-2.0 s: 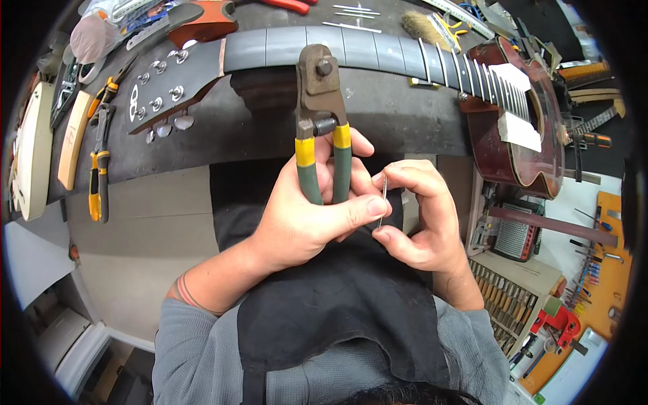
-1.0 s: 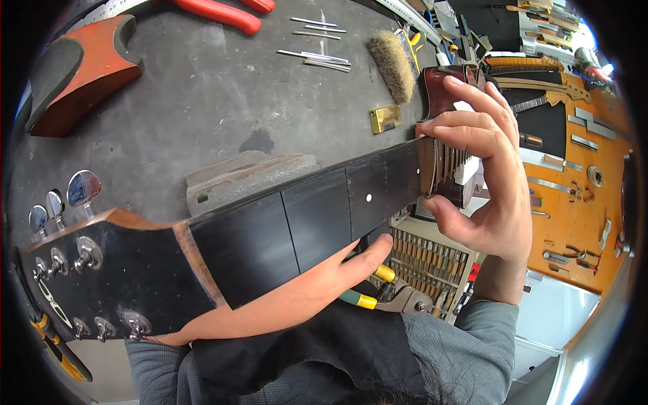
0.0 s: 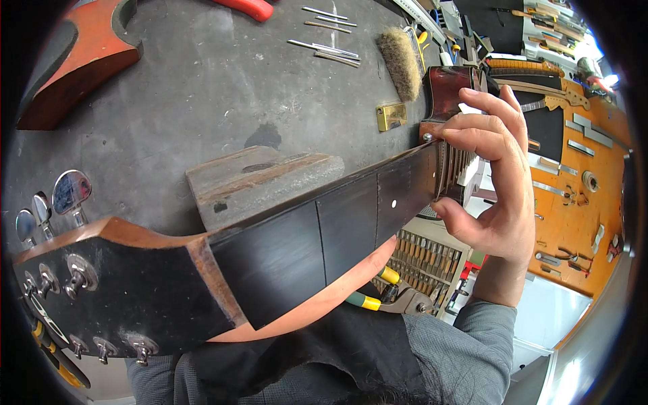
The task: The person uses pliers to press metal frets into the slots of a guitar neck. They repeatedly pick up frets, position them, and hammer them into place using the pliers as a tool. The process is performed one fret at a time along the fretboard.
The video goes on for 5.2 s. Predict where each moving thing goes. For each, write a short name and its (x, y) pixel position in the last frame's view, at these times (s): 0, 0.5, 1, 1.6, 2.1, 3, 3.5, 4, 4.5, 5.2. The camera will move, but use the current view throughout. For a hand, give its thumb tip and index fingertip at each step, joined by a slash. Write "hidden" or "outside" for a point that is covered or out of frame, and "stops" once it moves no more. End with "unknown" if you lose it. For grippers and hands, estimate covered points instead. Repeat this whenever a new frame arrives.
green and yellow handled fret nippers: (389, 294) (388, 293) (387, 291) (383, 305) (278, 279) (329, 266) (321, 266) (310, 261) (326, 261) (325, 261)
metal fret wire: (440, 171) (442, 171) (443, 171) (521, 228) (396, 258) (381, 241) (371, 237) (379, 231) (375, 233) (372, 234)
left hand: (334, 269)/(397, 236) (343, 269)/(396, 237) (339, 260)/(385, 233) (331, 279)/(377, 244) (296, 292)/(300, 250) (308, 295)/(335, 236) (314, 280)/(326, 242) (316, 280)/(314, 256) (305, 288)/(335, 232) (310, 285)/(331, 234)
right hand: (442, 197)/(449, 135) (443, 198)/(448, 136) (438, 198)/(448, 136) (491, 255)/(553, 176) (398, 268)/(393, 239) (377, 247)/(380, 237) (366, 241)/(376, 235) (376, 240)/(379, 230) (374, 241)/(376, 231) (369, 239)/(376, 232)

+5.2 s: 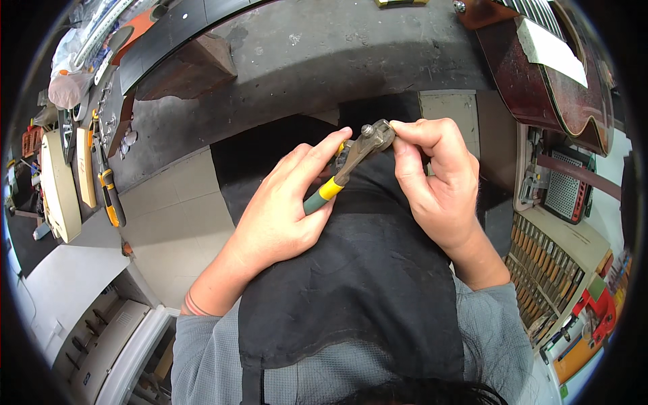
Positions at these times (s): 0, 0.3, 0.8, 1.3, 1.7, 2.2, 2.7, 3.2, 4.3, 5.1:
green and yellow handled fret nippers: (343, 168) (325, 160) (315, 98) (261, 83) (305, 177) (334, 170) (335, 177) (330, 178) (324, 175) (353, 163)
metal fret wire: (395, 134) (401, 125) (375, 141) (348, 160) (357, 27) outside outside outside outside outside
left hand: (326, 197)/(346, 131) (328, 179)/(328, 146) (370, 159)/(349, 102) (336, 172)/(310, 99) (304, 178)/(309, 126) (297, 166)/(334, 116) (301, 174)/(343, 119) (303, 174)/(339, 117) (297, 167)/(333, 114) (315, 157)/(331, 116)
right hand: (395, 143)/(396, 128) (400, 139)/(402, 125) (379, 150)/(377, 138) (354, 204)/(345, 118) (372, 117)/outside (361, 13)/outside unknown

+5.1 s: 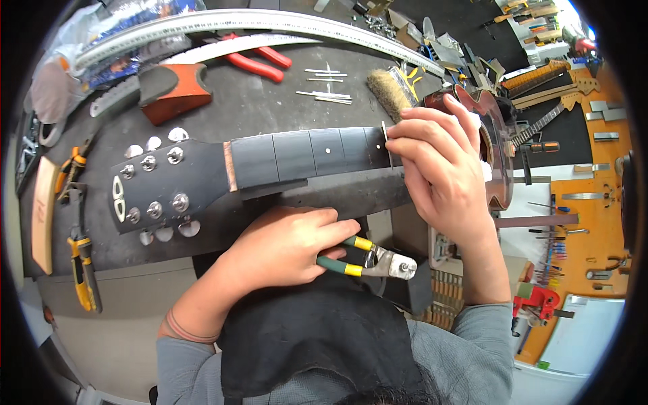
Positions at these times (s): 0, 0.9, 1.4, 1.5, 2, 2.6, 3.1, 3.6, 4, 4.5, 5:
green and yellow handled fret nippers: (369, 259) (333, 224) (326, 213) (324, 212) (330, 210) (315, 274) (311, 274) (291, 266) (285, 261) (314, 253) (328, 254)
metal fret wire: hidden hidden hidden hidden hidden hidden (311, 93) (373, 226) (427, 392) (385, 230) (381, 229)
left hand: (336, 257)/(353, 230) (319, 229)/(332, 212) (318, 225)/(334, 204) (313, 227)/(328, 204) (319, 225)/(333, 205) (312, 291)/(329, 230) (303, 297)/(309, 231) (302, 276)/(318, 242) (289, 280)/(309, 238) (308, 289)/(327, 255) (312, 288)/(338, 223)
right hand: (412, 158)/(400, 149) (537, 282)/(539, 297) (545, 383)/(545, 394) (548, 375)/(547, 384) (532, 397)/outside (334, 81)/(332, 72) (327, 89)/(323, 86) (476, 140)/(470, 133) (413, 381)/(421, 396) (388, 234)/(384, 225) (382, 235)/(380, 225)

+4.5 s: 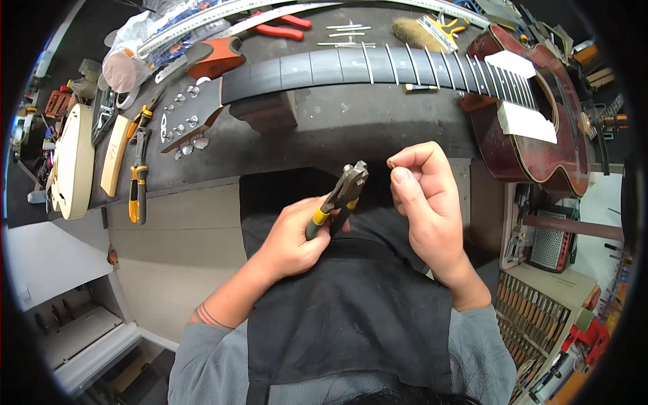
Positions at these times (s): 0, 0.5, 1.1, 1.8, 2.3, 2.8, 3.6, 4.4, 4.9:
green and yellow handled fret nippers: (338, 199) (349, 198) (345, 199) (352, 199) (352, 199) (342, 196) (362, 139) (376, 112) (376, 112)
yellow and black end cutters: (139, 174) (139, 174) (139, 174) (139, 174) (139, 174) (139, 174) (139, 174) (139, 174) (131, 222)
metal fret wire: (393, 166) (391, 167) (384, 167) (392, 166) (391, 167) (397, 162) (402, 151) (417, 148) (377, 175)
left hand: (323, 234)/(347, 201) (326, 233)/(354, 162) (331, 228)/(351, 169) (328, 242)/(346, 161) (326, 241)/(349, 164) (343, 220)/(348, 173) (337, 175)/(348, 127) (149, 180)/(118, 175) (138, 234)/(153, 216)
right hand: (395, 171)/(392, 161) (393, 174)/(390, 161) (387, 175)/(385, 163) (393, 172)/(393, 161) (390, 176)/(391, 165) (396, 173)/(399, 163) (409, 151)/(405, 145) (427, 151)/(431, 146) (386, 182)/(391, 175)

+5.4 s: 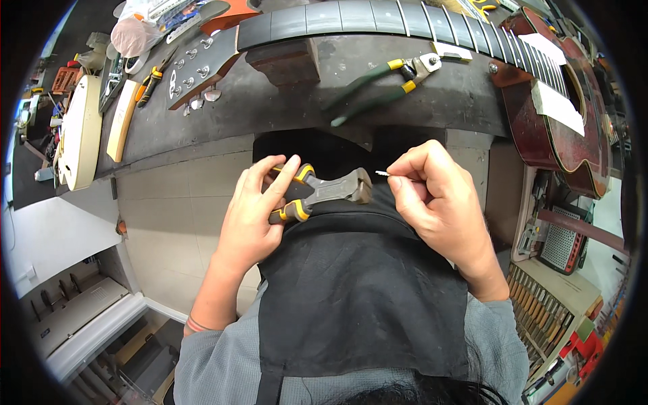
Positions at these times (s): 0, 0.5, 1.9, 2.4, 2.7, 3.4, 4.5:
green and yellow handled fret nippers: (406, 73) (406, 73) (406, 73) (406, 73) (406, 73) (388, 144) (351, 168)
yellow and black end cutters: (307, 191) (311, 189) (157, 187) (149, 131) (156, 125) stops
metal fret wire: (384, 174) (373, 187) hidden hidden (426, 150) (455, 120) (394, 133)
left hand: (271, 212)/(298, 160) (265, 207)/(298, 156) (173, 183)/(170, 183) (148, 138)/(132, 132) (328, 137)/(338, 98) (386, 176)/(380, 170) (324, 204)/(349, 142)
right hand: (391, 182)/(399, 173) (384, 193)/(390, 186) (378, 178)/(376, 180) (414, 159)/(415, 155) (427, 155)/(427, 150) (459, 122)/(452, 118) (395, 139)/(395, 130)

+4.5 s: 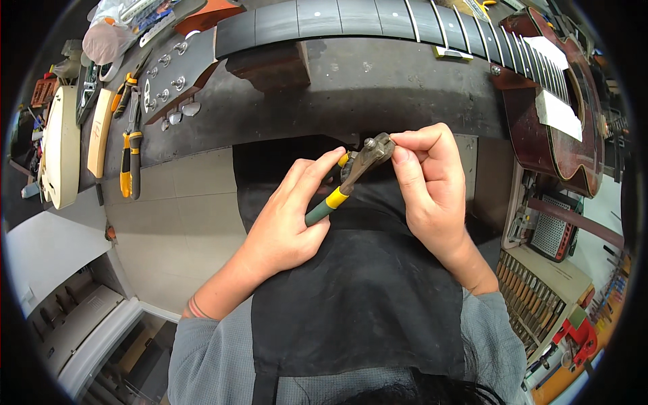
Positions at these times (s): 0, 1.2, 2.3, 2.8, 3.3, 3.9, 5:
left hand: (318, 213)/(343, 149) (325, 221)/(341, 141) (324, 221)/(341, 140) (340, 210)/(348, 152) (327, 220)/(338, 138) (325, 221)/(341, 139) (338, 194)/(336, 164)

